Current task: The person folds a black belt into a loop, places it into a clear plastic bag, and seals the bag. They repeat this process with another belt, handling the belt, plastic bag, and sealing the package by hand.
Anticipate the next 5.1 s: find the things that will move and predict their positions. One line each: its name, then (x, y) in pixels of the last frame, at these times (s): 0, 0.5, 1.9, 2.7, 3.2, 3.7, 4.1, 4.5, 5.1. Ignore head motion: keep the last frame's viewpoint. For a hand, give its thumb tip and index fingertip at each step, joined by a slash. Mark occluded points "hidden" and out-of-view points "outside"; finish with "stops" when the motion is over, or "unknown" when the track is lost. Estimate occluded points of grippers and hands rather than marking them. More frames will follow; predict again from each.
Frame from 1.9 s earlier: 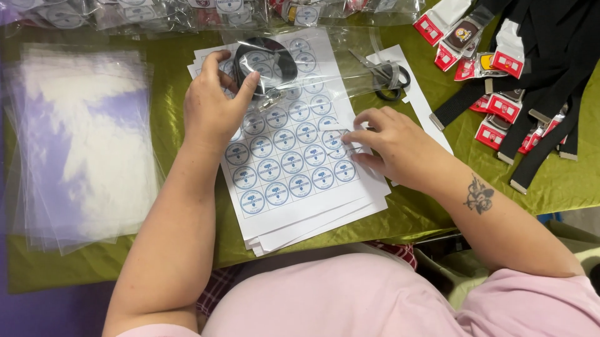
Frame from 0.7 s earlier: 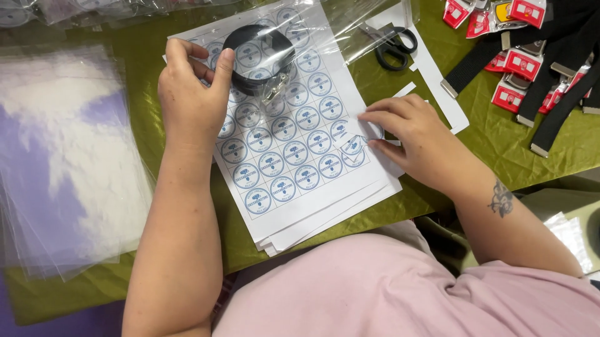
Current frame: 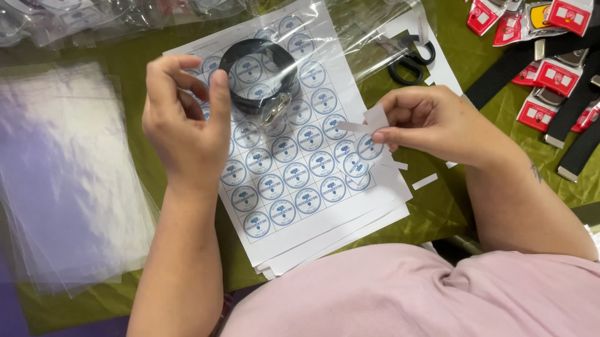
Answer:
coiled black belt in a clear plastic bag: (262, 77) (262, 77) (262, 83) (257, 86) (255, 94) (250, 96) (248, 103) (253, 103) (275, 146)
small paper label with round blue logo: (369, 147) (362, 162) (397, 39) (365, 68) (305, 116) (286, 124) (273, 138) hidden hidden
white paper offcut with a thin tail: (372, 120) (377, 114) (397, 145) stops
left hand: (219, 73)/(199, 71) (330, 150)/(318, 161) (287, 142)/(239, 66) (279, 144)/(231, 67) (277, 152)/(231, 74) (274, 153)/(229, 73) (274, 154)/(229, 75) (276, 156)/(236, 77) (234, 93)/(228, 87)
right hand: (374, 141)/(373, 134) (376, 130)/(368, 119) (403, 39)/(412, 73) (376, 80)/(363, 69) (320, 120)/(302, 109) (302, 126)/(284, 111) (288, 139)/(273, 132) (306, 125)/(275, 118) (354, 92)/(346, 88)

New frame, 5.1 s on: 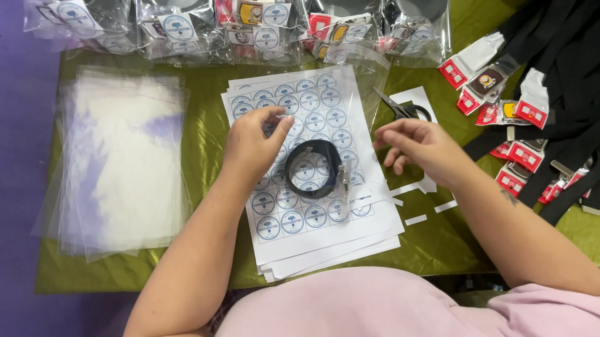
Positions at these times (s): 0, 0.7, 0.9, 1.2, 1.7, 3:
coiled black belt in a clear plastic bag: (317, 165) (321, 148) (330, 139) (325, 133) (324, 133) (331, 110)
left hand: (293, 118)/(285, 114) (306, 119)/(299, 95) (296, 115)/(299, 113) (294, 112)/(296, 107) (278, 106)/(267, 99) (293, 114)/(318, 100)
right hand: (387, 136)/(379, 133) (376, 139)/(372, 137) (406, 117)/(405, 115) (394, 114)/(395, 106) (395, 116)/(414, 95) (401, 105)/(394, 110)

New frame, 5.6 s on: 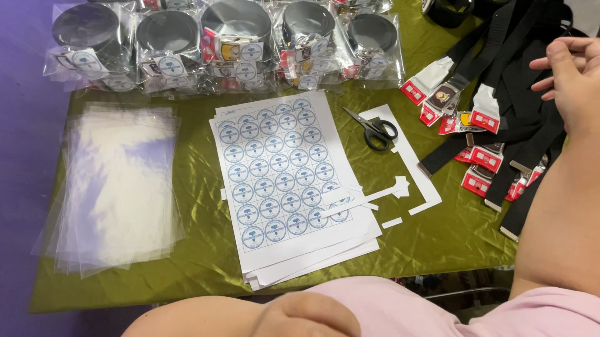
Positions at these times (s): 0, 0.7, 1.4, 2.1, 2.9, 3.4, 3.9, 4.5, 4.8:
black belt with brown cartoon buckle and red tag: (489, 89) (509, 85) (404, 105) (325, 157) (356, 189) (351, 187) (362, 173) (358, 180) (356, 181)
left hand: outside (313, 174)/(309, 157) (328, 169)/(340, 148) (321, 174)/(321, 137) (312, 177)/(331, 156) (300, 151)/(309, 137) (325, 169)/(330, 153) stops
right hand: (555, 43)/(554, 46) (504, 107)/(508, 101) (389, 169)/(400, 176) (332, 163)/(326, 143) (360, 195)/(357, 186) (342, 201)/(351, 177) (356, 186)/(363, 168) (345, 187)/(350, 189) (343, 187)/(345, 193)

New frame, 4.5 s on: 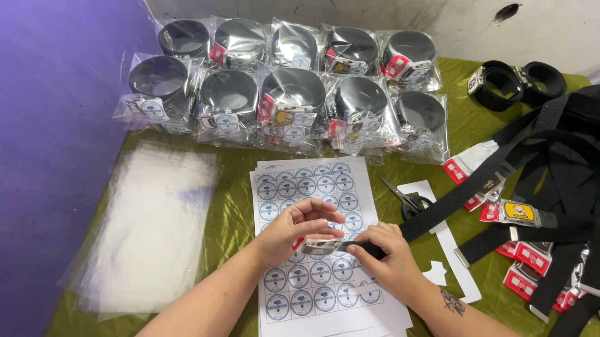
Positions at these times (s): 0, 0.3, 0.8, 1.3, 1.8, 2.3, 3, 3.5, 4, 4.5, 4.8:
black belt with brown cartoon buckle and red tag: (361, 248) (359, 248) (366, 242) (371, 258) (355, 261) (354, 259) (348, 239) (343, 253) (349, 253) (351, 251) (350, 243)
left hand: (327, 224)/(334, 211) (329, 225)/(335, 211) (331, 228)/(335, 216) (353, 261)/(357, 238) (348, 266)/(360, 242) (334, 266)/(346, 244) (340, 248)/(340, 229) (347, 260)/(346, 248) (350, 255)/(351, 247) (349, 246)/(349, 245) (330, 232)/(331, 231)
right hand: (348, 249)/(353, 251) (346, 249)/(348, 253) (373, 233)/(377, 250) (386, 249)/(395, 268) (358, 272)/(358, 270) (362, 261)/(370, 269) (363, 246)/(368, 257) (348, 255)/(351, 253) (353, 252)/(365, 267) (354, 253)/(359, 264) (362, 248)/(364, 252)

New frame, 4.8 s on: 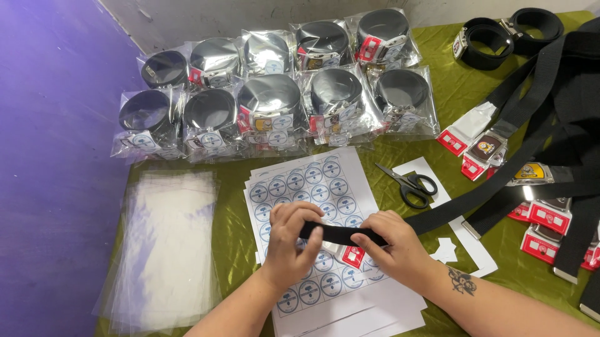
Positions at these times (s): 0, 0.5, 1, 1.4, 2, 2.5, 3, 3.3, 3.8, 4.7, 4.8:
black belt with brown cartoon buckle and red tag: (341, 235) (338, 234) (342, 242) (343, 244) (328, 231) (332, 221) (340, 248) (337, 250) (326, 234) (337, 241) (336, 241)
left hand: (317, 228)/(319, 226) (317, 221)/(319, 224) (333, 237)/(336, 237) (343, 247)/(349, 233) (286, 209)/(285, 224) (319, 221)/(321, 212) (349, 257)/(346, 241) (350, 259)/(339, 249) (289, 215)/(289, 223) (335, 238)/(336, 233) (335, 238)/(336, 233)
right hand: (354, 238)/(361, 241) (352, 237)/(362, 244) (347, 240)/(357, 246) (350, 243)/(351, 246) (353, 241)/(357, 242) (350, 241)/(358, 244) (348, 248)/(364, 257) (346, 253)/(357, 261) (349, 244)/(361, 247) stops

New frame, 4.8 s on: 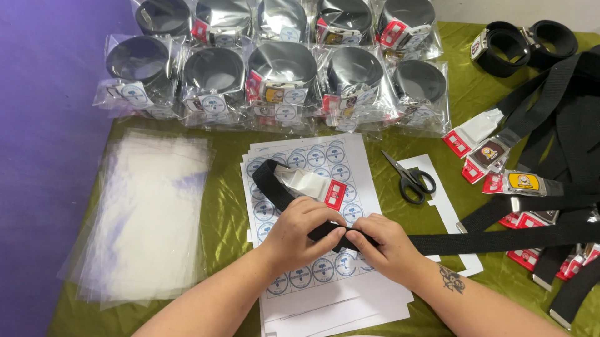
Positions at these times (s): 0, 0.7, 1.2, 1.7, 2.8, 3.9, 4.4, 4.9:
black belt with brown cartoon buckle and red tag: (339, 234) (323, 227) (325, 230) (335, 235) (336, 229) (336, 225) (343, 234) (341, 238)
left hand: (342, 231)/(343, 226) (277, 190)/(290, 211) (289, 198)/(308, 199) (343, 238)/(339, 221) (337, 229)/(337, 216) (330, 213)/(331, 210) (341, 233)/(346, 225) (338, 232)/(331, 233)
right hand: (349, 235)/(357, 245) (352, 230)/(359, 242) (347, 228)/(355, 238) (342, 234)/(350, 239) (342, 237)/(350, 240) (349, 234)/(348, 233) (343, 239)/(346, 237) (343, 241)/(342, 236)

